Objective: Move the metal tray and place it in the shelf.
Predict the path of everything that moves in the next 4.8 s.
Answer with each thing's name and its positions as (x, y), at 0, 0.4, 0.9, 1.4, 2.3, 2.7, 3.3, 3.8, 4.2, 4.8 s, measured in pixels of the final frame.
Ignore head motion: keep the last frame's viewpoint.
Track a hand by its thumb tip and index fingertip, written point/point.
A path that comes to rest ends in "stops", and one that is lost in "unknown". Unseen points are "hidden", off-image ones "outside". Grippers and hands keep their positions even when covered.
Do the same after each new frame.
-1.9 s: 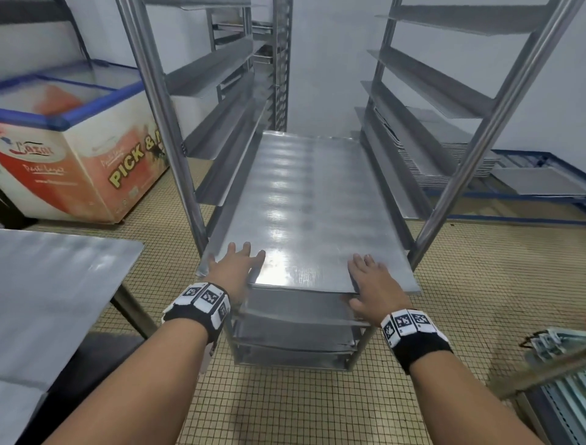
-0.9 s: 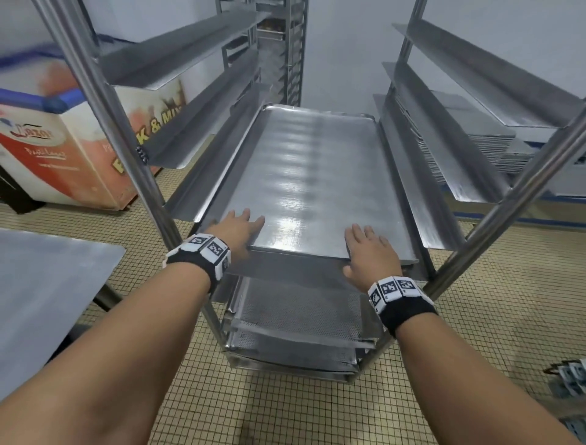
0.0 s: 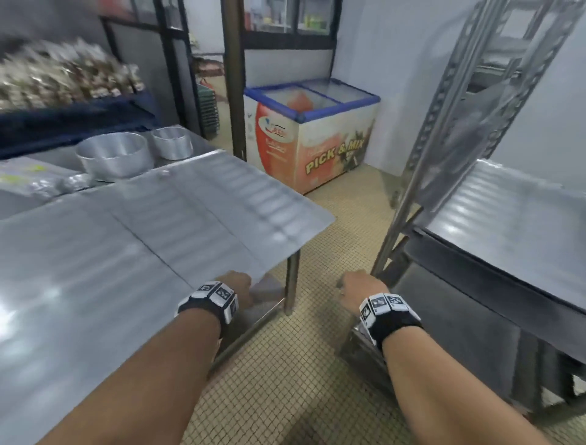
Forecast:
flat metal baking tray: (78, 294) (78, 294) (50, 310) (86, 306) (146, 268) (150, 251) (152, 252) (163, 261) (185, 293) (196, 295)
left hand: (255, 302)/(246, 290) (104, 375)/(97, 363) (97, 406)/(78, 377) (87, 411)/outside (113, 360)/(49, 410) (122, 325)/(77, 369) (117, 328)/(59, 368) (131, 340)/(82, 378) (143, 378)/(108, 404) (134, 346)/(118, 372)
right hand: (343, 295)/(342, 288) (215, 306)/(212, 301) (170, 305)/(190, 294) (193, 295)/(220, 287) (236, 279)/(259, 273) (234, 264)/(253, 261) (222, 267)/(245, 257) (236, 274)/(261, 267) (274, 303)/(289, 289) (247, 279)/(275, 272)

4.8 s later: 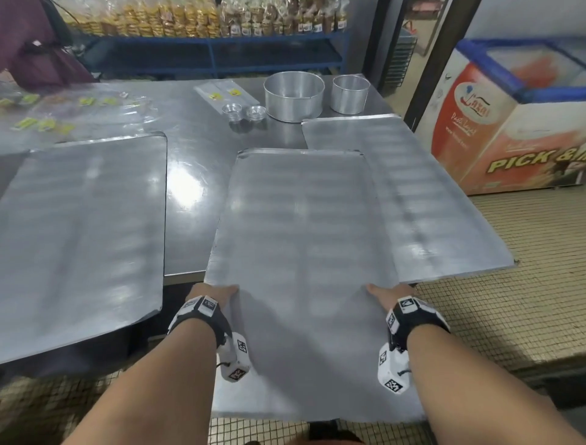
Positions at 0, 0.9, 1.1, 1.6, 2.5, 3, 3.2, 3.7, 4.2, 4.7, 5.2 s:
flat metal baking tray: (307, 271) (306, 317) (323, 334) outside outside outside outside outside outside outside outside
left hand: (241, 288)/(223, 300) (227, 304)/(208, 310) (239, 308)/(218, 311) (270, 370)/(247, 356) (202, 426)/(189, 386) outside outside outside outside outside outside
right hand: (364, 285)/(398, 292) (385, 355)/(405, 379) (417, 393)/(435, 418) outside outside unknown

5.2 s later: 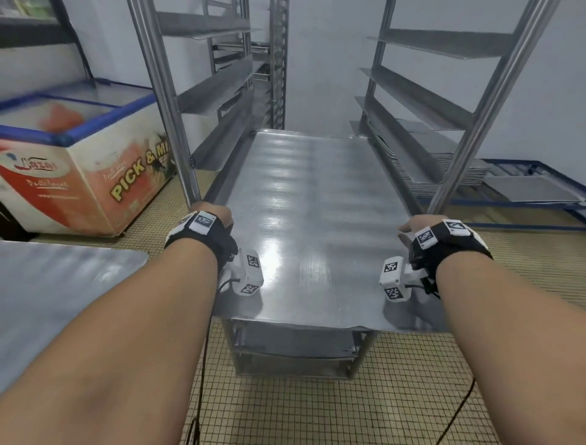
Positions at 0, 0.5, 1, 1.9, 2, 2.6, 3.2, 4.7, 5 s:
flat metal baking tray: (316, 218) (318, 225) (316, 223) (313, 174) (312, 171) (319, 154) (314, 154) hidden hidden
flat metal baking tray: (50, 289) (50, 289) (50, 289) (50, 289) (50, 289) (50, 289) (50, 289) (1, 334) (7, 345)
left hand: (226, 219)/(211, 218) (274, 264)/(236, 262) (252, 324)/(260, 275) (252, 239)/(267, 221) (255, 233)/(267, 217) (263, 209)/(274, 188) (262, 220)/(263, 194) (68, 402)/outside (66, 426)/outside
right hand: (399, 228)/(406, 228) (380, 256)/(405, 255) (372, 328)/(370, 278) (363, 246)/(358, 221) (361, 241)/(356, 217) (360, 213)/(357, 201) (349, 214)/(354, 204) (115, 302)/(116, 267) (126, 311)/(141, 265)

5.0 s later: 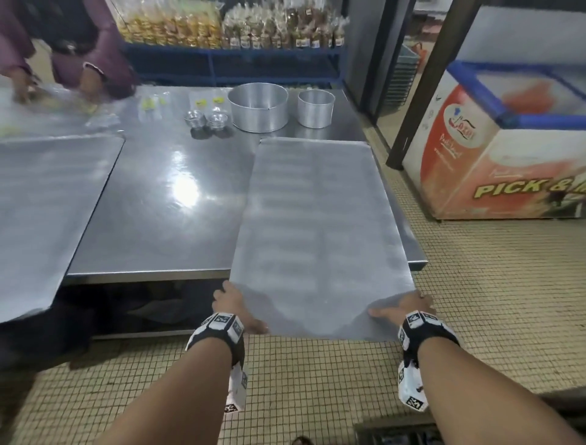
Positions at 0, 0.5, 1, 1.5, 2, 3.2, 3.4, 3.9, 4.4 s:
flat metal baking tray: (319, 231) (282, 246) (182, 251) (98, 268) (42, 253) (28, 238) (32, 238) (38, 254) (53, 263)
left hand: (268, 328)/(224, 287) (202, 359)/(162, 319) (59, 391)/(1, 362) outside outside outside outside outside outside
right hand: (367, 315)/(422, 295) (311, 348)/(361, 334) (197, 351)/(238, 339) (89, 365)/(180, 317) (11, 338)/(106, 299) outside/(41, 281) outside/(42, 284) outside/(51, 310) outside/(55, 325)

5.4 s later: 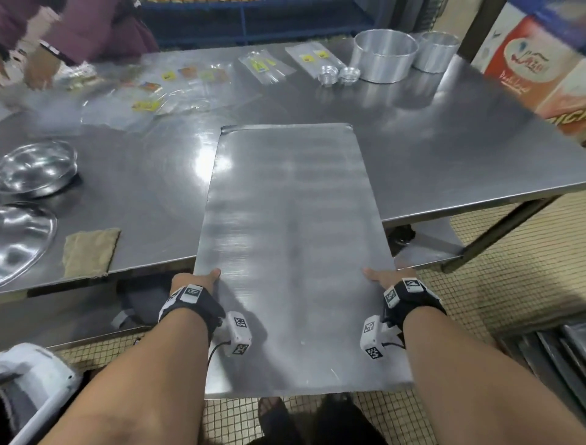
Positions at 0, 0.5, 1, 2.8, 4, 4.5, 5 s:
flat metal baking tray: (298, 248) (384, 294) (556, 417) hidden outside outside outside
left hand: (220, 270)/(206, 285) (303, 282)/(284, 288) (446, 347)/(406, 331) unknown
right hand: (367, 271)/(390, 275) (468, 354)/(488, 378) outside unknown

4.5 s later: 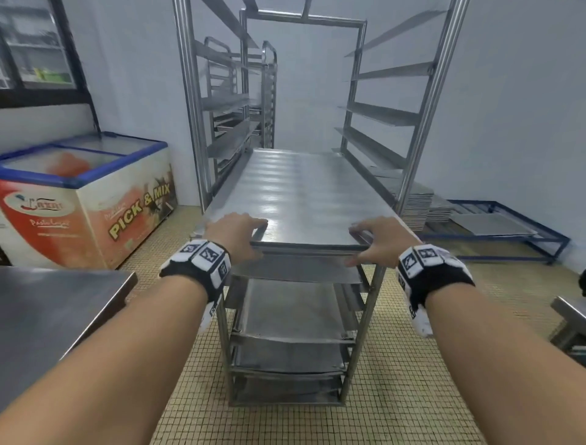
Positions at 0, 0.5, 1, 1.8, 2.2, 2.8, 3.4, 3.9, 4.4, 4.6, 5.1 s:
flat metal baking tray: (300, 197) (302, 184) (306, 171) (303, 164) (319, 158) stops
tall steel tray rack trolley: (300, 193) (300, 193) (300, 193) (300, 193) (300, 180) (305, 176) (310, 167) (316, 163) (323, 158) (323, 158) (317, 153)
left hand: (260, 257)/(261, 230) (252, 227)/(268, 210) (257, 206)/(273, 190) (276, 199)/(276, 176) (213, 132)/(188, 123) (206, 122)/(199, 127) (231, 117)/(226, 119) (252, 116)/(247, 118) (271, 115)/(265, 119) (276, 114)/(270, 117) (289, 113)/(285, 114)
right hand: (345, 264)/(351, 232) (358, 236)/(348, 225) (350, 213)/(347, 208) (328, 202)/(335, 197) (400, 144)/(426, 140) (405, 142)/(416, 144) (390, 134)/(399, 135) (392, 130)/(399, 130) (393, 126)/(400, 126) (395, 125)/(401, 125) (392, 122)/(397, 121)

